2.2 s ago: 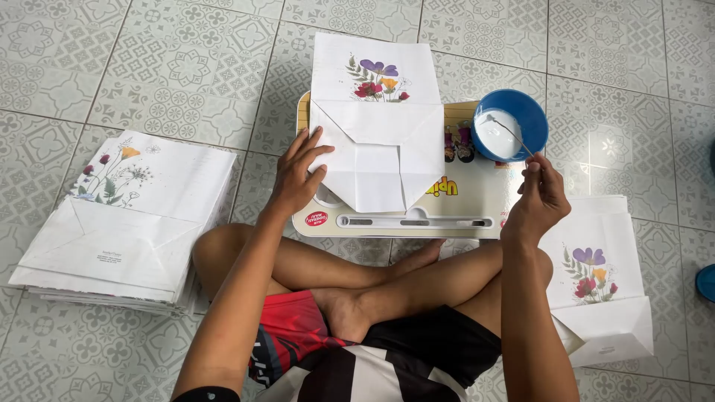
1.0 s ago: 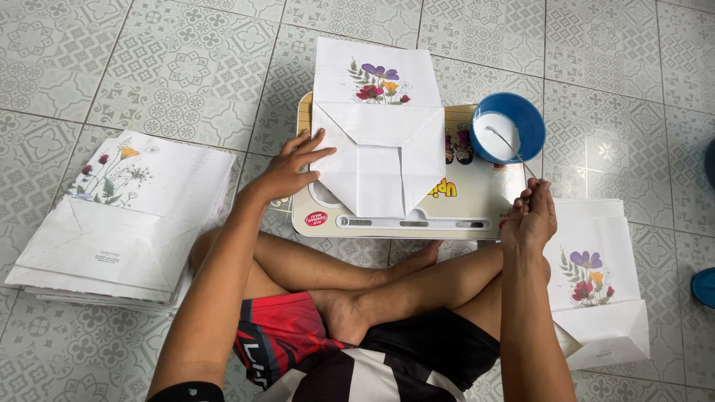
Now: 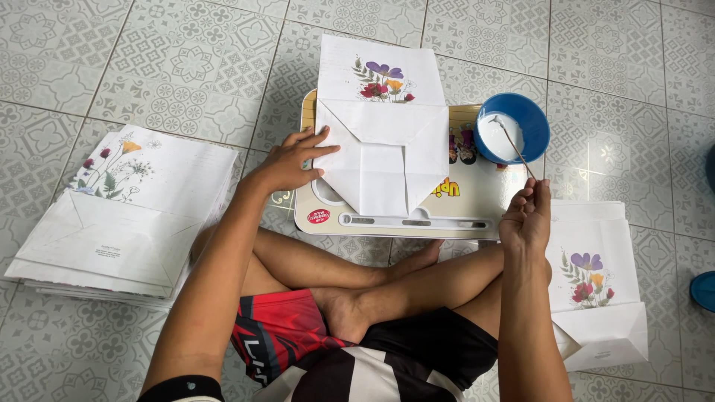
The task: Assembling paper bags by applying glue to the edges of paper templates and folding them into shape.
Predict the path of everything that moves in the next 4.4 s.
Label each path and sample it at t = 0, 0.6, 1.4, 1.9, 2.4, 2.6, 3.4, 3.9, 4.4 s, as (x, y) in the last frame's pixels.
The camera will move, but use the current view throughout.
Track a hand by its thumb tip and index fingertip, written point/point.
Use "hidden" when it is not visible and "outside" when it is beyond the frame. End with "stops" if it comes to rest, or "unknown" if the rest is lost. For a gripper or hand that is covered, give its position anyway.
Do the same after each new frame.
thin glue applicator stick: (515, 147) (383, 167) (376, 179) (380, 181) (364, 170) (376, 181) (386, 186) (458, 201) (457, 216)
left hand: (318, 172)/(336, 152) (318, 163)/(337, 148) (316, 162)/(335, 147) (316, 165)/(332, 150) (317, 167)/(331, 151) (316, 166)/(331, 150) (318, 169)/(332, 154) (341, 170)/(330, 159) (356, 180)/(346, 136)
right hand: (549, 180)/(540, 180) (426, 162)/(425, 169) (416, 171)/(416, 180) (415, 172)/(416, 180) (399, 161)/(400, 170) (415, 173)/(415, 180) (424, 180)/(425, 189) (502, 212)/(496, 221) (502, 223)/(496, 234)

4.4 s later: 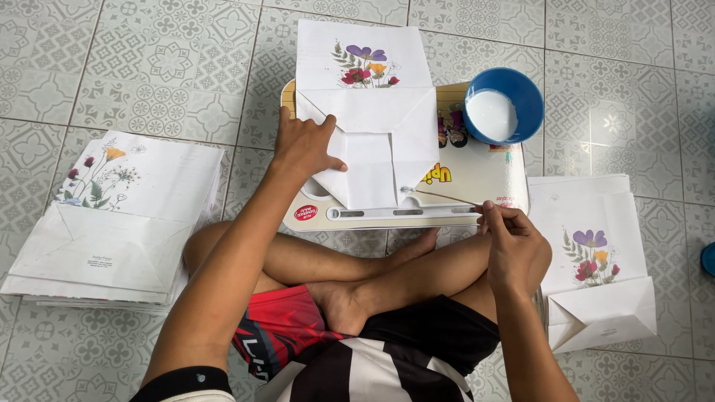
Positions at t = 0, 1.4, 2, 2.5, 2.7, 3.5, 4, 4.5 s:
thin glue applicator stick: (445, 197) (448, 190) (452, 185) (369, 223) (374, 224) (374, 226) (368, 225) (403, 221)
right hand: (490, 201)/(486, 213) (487, 196)/(487, 201) (492, 199)/(487, 208) (394, 246)/(398, 249) (400, 244)/(402, 247) (389, 246)/(392, 249) (389, 244)/(392, 247) (432, 241)/(433, 245)

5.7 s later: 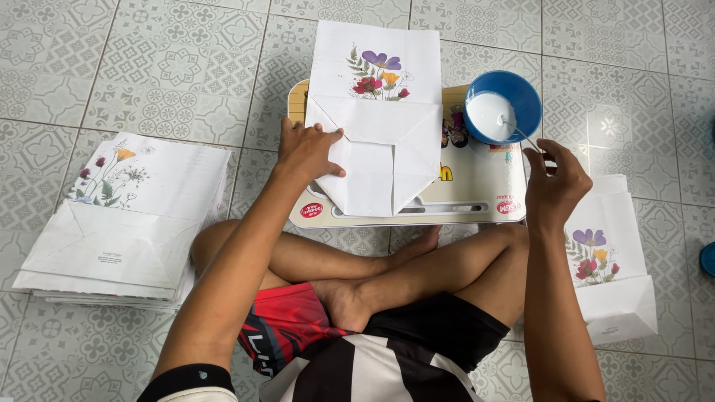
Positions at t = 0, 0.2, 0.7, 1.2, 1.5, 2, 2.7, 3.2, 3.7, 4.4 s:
thin glue applicator stick: (523, 135) (519, 137) (508, 143) stops
left hand: (345, 176)/(339, 133) (348, 154)/(333, 134) (339, 141)/(329, 139) (341, 151)/(338, 125) (344, 117)/(336, 125) (349, 121)/(339, 130) (407, 188)/(397, 142) (366, 193)/(355, 154) (342, 200)/(333, 164) (331, 190)/(329, 177)
right hand: (529, 152)/(541, 142) (531, 160)/(542, 147) (461, 219)/(469, 224) (355, 248)/(362, 223) (350, 216)/(364, 176) (358, 168)/(361, 141) (365, 188)/(361, 147) (384, 178)/(378, 151) (409, 194)/(401, 170) (384, 103)/(380, 88)

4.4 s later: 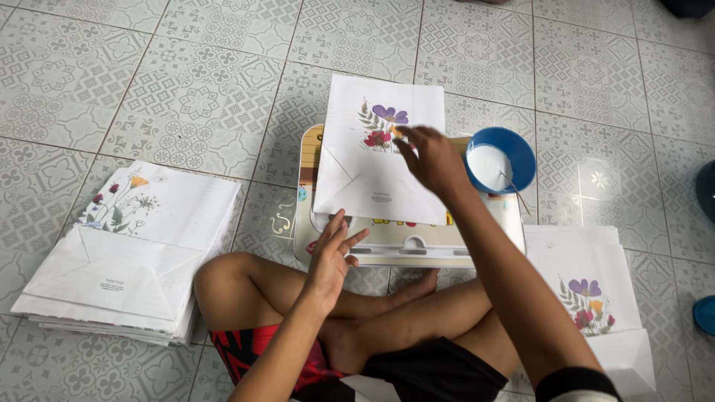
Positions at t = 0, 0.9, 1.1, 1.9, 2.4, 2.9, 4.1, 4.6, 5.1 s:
white paper bag with purple flower print: (382, 148) (393, 164) (348, 139) (133, 226) (154, 216) stops
left hand: (344, 224)/(341, 210) (311, 236)/(320, 217) (236, 227)/(247, 199) (54, 287)/(18, 283) (74, 240)/(51, 221) (74, 244)/(45, 224) (87, 234)/(69, 210) (233, 209)/(242, 195) (605, 272)/(615, 267)
right hand: (399, 144)/(396, 130) (398, 93)/(409, 86) (357, 68)/(370, 54) (153, 175)/(147, 142) (101, 282)/(92, 244) (111, 288)/(97, 247) (137, 303)/(128, 271) (351, 222)/(340, 204) (640, 349)/(627, 330)

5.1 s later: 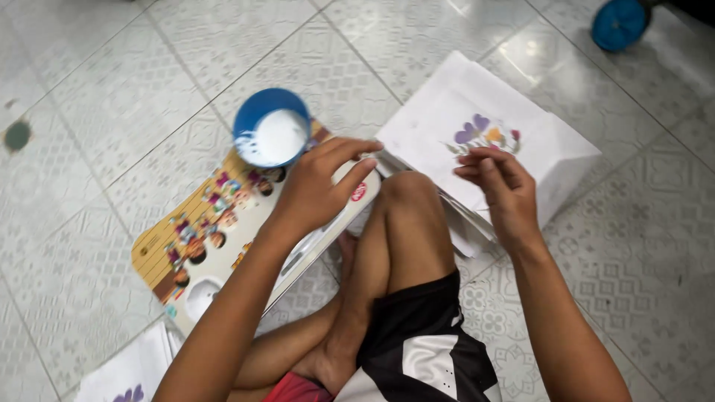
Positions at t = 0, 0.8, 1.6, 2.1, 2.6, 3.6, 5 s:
white paper bag with purple flower print: (492, 145) (485, 123) (510, 110) (458, 47) (174, 160) (133, 227) (169, 225)
left hand: (373, 164)/(380, 149) (413, 124)/(404, 105) (418, 87)/(413, 83) outside outside (85, 246)/(85, 242) (183, 270)/(155, 247)
right hand: (489, 160)/(473, 150) (511, 193)/(540, 186) (524, 189)/(546, 188) (447, 179)/(463, 153) (246, 297)/(252, 280) (214, 273)/(217, 271) (212, 208)/(199, 188)

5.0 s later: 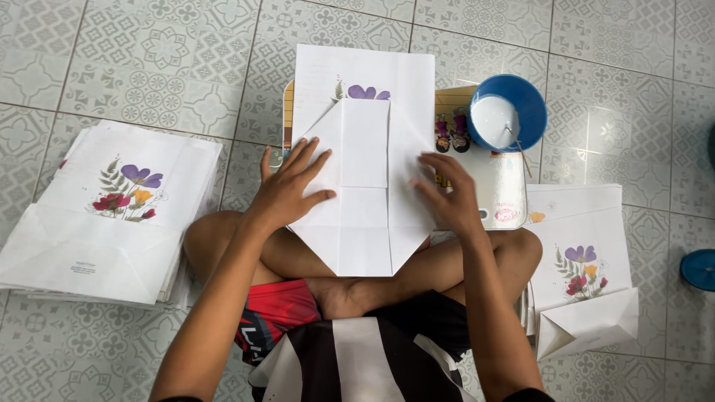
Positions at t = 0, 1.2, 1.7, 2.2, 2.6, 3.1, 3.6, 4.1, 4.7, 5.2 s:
thin glue applicator stick: (520, 148) (484, 138) (486, 145) (492, 148) (491, 148) (517, 144) (391, 140) (345, 150) (372, 129) (346, 150)
left hand: (335, 195)/(330, 154) (334, 176)/(327, 154) (334, 174)/(328, 153) (334, 175)/(328, 154) stops
right hand: (411, 183)/(416, 158) (499, 166)/(496, 160) (515, 171)/(510, 170) (528, 178)/(517, 176) (526, 174)/(514, 182) (550, 181)/(536, 182) (439, 155)/(432, 167) (375, 150)/(378, 163) (406, 134)/(406, 145) (373, 152)/(375, 162)

